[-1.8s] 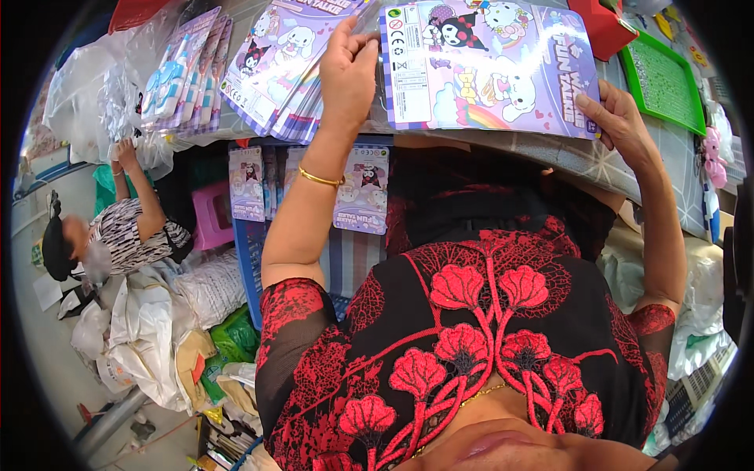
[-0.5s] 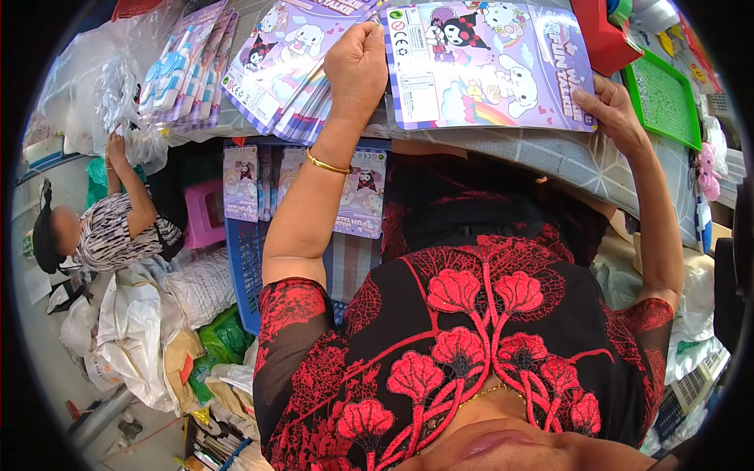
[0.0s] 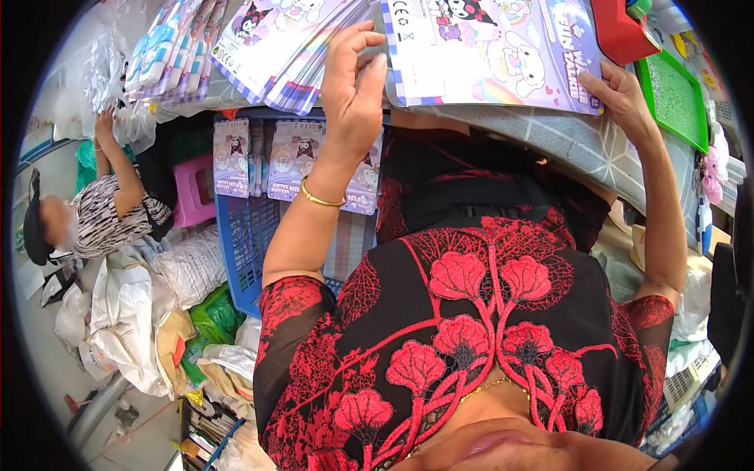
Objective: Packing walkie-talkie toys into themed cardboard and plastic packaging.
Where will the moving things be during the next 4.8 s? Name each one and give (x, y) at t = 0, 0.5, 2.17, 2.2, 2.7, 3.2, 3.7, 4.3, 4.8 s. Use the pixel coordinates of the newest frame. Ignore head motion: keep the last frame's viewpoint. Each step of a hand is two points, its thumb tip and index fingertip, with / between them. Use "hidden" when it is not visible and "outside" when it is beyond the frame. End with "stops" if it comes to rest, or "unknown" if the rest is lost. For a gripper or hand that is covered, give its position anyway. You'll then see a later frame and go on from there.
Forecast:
purple walkie-talkie toy package: (492, 47) (495, 47) (504, 37) (503, 37) (513, 42) (518, 44) stops
left hand: (378, 56)/(379, 36) (400, 89)/(370, 46) (402, 11)/outside (410, 16)/outside (401, 8)/outside (413, 3)/outside outside outside (409, 0)/outside
right hand: (582, 71)/(579, 80) (589, 76)/(582, 71) (590, 77)/(582, 73) (591, 76)/(582, 71) (604, 81)/(593, 74) (605, 85)/(594, 80) (605, 93)/(595, 88) (605, 88)/(594, 81) (606, 86)/(597, 79)

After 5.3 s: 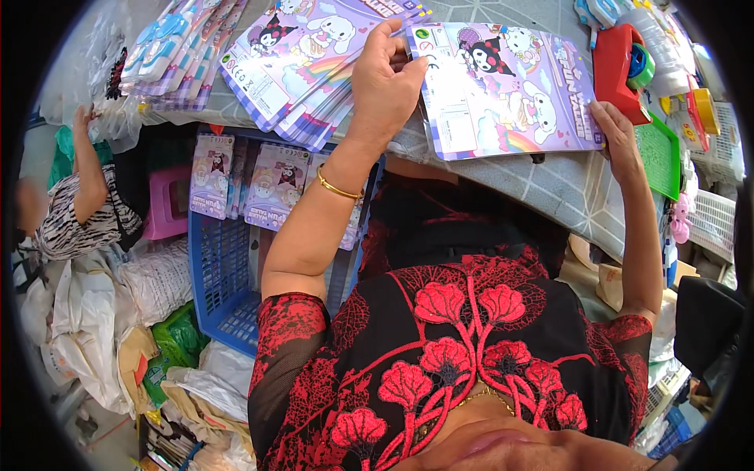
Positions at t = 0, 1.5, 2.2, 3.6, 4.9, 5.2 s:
purple walkie-talkie toy package: (507, 89) (505, 114) (500, 115) (473, 87) (477, 80) (472, 79)
left hand: (428, 60)/(407, 25) (447, 66)/(431, 34) (454, 68)/(437, 38) (428, 124)/(425, 111) (435, 53)/(431, 32) (439, 60)/(430, 32)
right hand: (591, 106)/(585, 117) (585, 116)/(580, 129) (577, 114)/(577, 127) (530, 52)/(538, 29) (526, 61)/(522, 45) (525, 58)/(517, 43)

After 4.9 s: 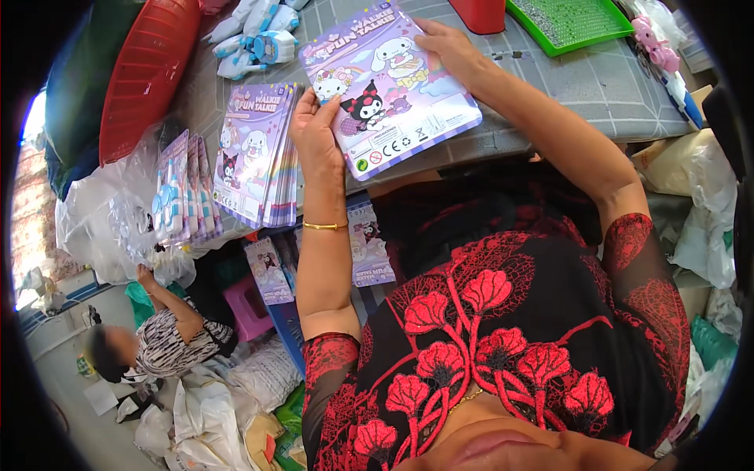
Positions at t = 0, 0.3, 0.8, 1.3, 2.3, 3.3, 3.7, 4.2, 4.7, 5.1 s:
purple walkie-talkie toy package: (389, 88) (383, 92) (367, 90) (371, 94) (370, 90) (375, 91) (373, 93) (371, 95) (370, 92) (373, 99)
clear tape strip: hidden hidden hidden hidden hidden outside outside (427, 29) (328, 112) (330, 116)
left hand: (338, 99)/(325, 82) (343, 102)/(324, 84) (331, 103)/(309, 85) (329, 111)/(301, 92) (330, 103)/(304, 86) (332, 101)/(307, 83) (332, 103)/(305, 85) (315, 115)/(298, 106) (325, 122)/(332, 112) (320, 119)/(335, 115)
right hand: (409, 39)/(401, 25) (406, 37)/(396, 27) (402, 45)/(388, 36) (425, 50)/(420, 27) outside outside/(487, 5) outside/(483, 6) (428, 29)/(429, 35) (329, 105)/(335, 105) (334, 105)/(346, 103)

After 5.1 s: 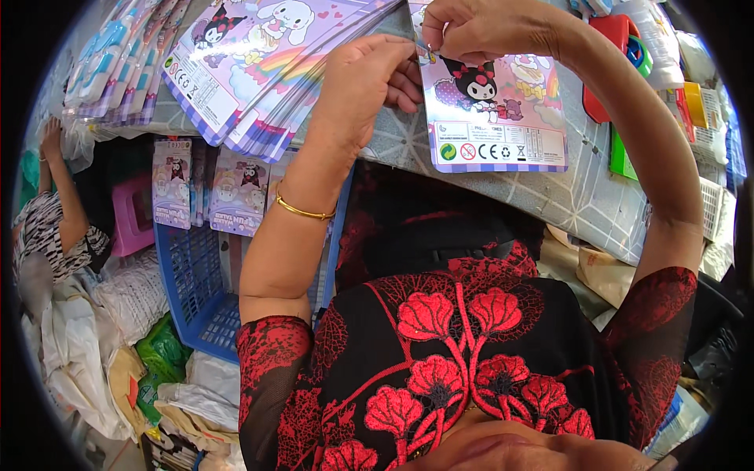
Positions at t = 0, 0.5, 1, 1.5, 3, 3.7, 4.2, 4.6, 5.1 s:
purple walkie-talkie toy package: (491, 80) (495, 82) (480, 70) (477, 95) (479, 94) (491, 105) (491, 112) stops
clear tape strip: hidden hidden hidden hidden (597, 67) (569, 87) (453, 59) (447, 62) (448, 64)
left hand: (414, 47)/(425, 54) (427, 51)/(428, 56) (418, 49)/(414, 54) (445, 141)/(446, 154) (417, 74)/(413, 69) (431, 74)/(430, 72) (444, 63)/(447, 63) (442, 66)/(450, 65) (453, 58)/(451, 69)
right hand: (452, 50)/(447, 54) (442, 47)/(454, 44) (521, 67)/(529, 50) (546, 113)/(566, 82) (601, 73)/(591, 78) (582, 83)/(576, 84) (474, 61)/(477, 68) (465, 62)/(469, 74) (461, 62)/(475, 76)

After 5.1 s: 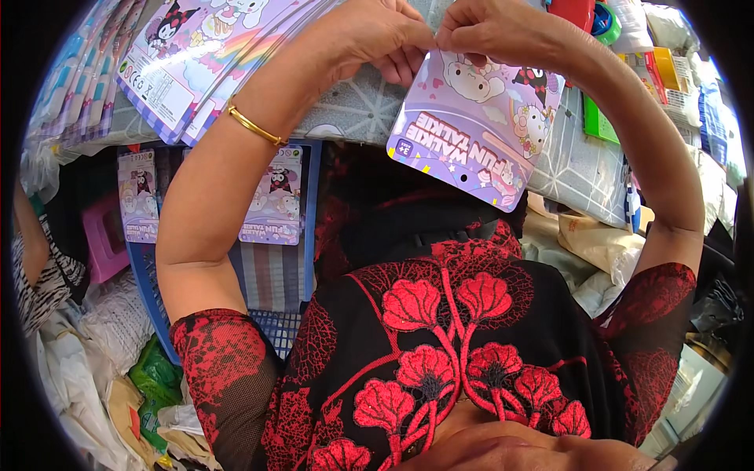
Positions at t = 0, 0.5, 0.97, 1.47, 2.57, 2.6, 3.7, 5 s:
clear tape strip: (434, 46) (439, 41) (441, 38) (464, 31) (463, 30) (465, 31) (461, 36) (447, 49)
left hand: (438, 40)/(436, 52) (453, 36)/(438, 56) (456, 35)/(440, 57) (441, 38)/(436, 58) (458, 31)/(453, 36) (461, 32)/(455, 37) (413, 12)/(416, 20) (443, 44)/(433, 53)
right hand: (450, 42)/(464, 59) (449, 32)/(467, 52) (446, 34)/(456, 45) (484, 29)/(511, 44) outside/(474, 42) (480, 3)/(475, 44) (479, 31)/(477, 49) (468, 45)/(476, 68)

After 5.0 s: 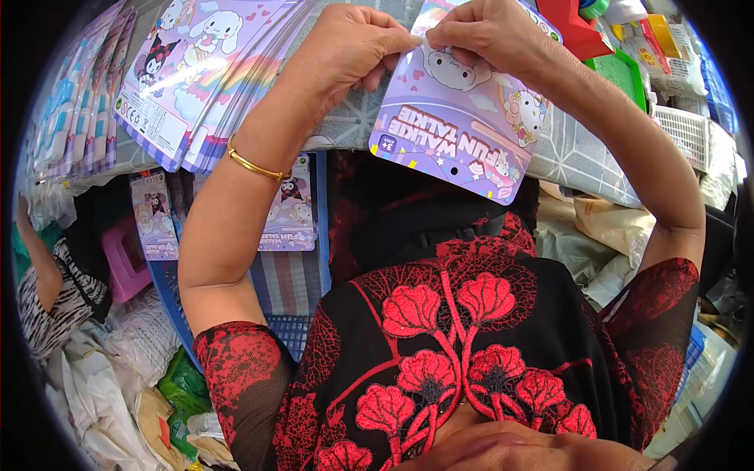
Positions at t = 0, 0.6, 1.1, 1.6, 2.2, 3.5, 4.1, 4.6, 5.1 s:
purple walkie-talkie toy package: (467, 94) (474, 99) (444, 73) (454, 55) (371, 50) (407, 40) (379, 59) (395, 46) (159, 257)
left hand: (416, 37)/(409, 47) (419, 42)/(414, 48) (350, 117)/(348, 143) (390, 125)/(383, 93) (388, 100)/(351, 71) (65, 158)/(50, 135) (64, 125)/(63, 112) unknown
right hand: (441, 34)/(454, 55) (470, 67)/(432, 38) (503, 11)/outside (524, 55)/(537, 16) (462, 31)/(462, 12) (435, 54)/(408, 48) (437, 54)/(417, 48) (467, 64)/(444, 47) (204, 175)/(145, 226)

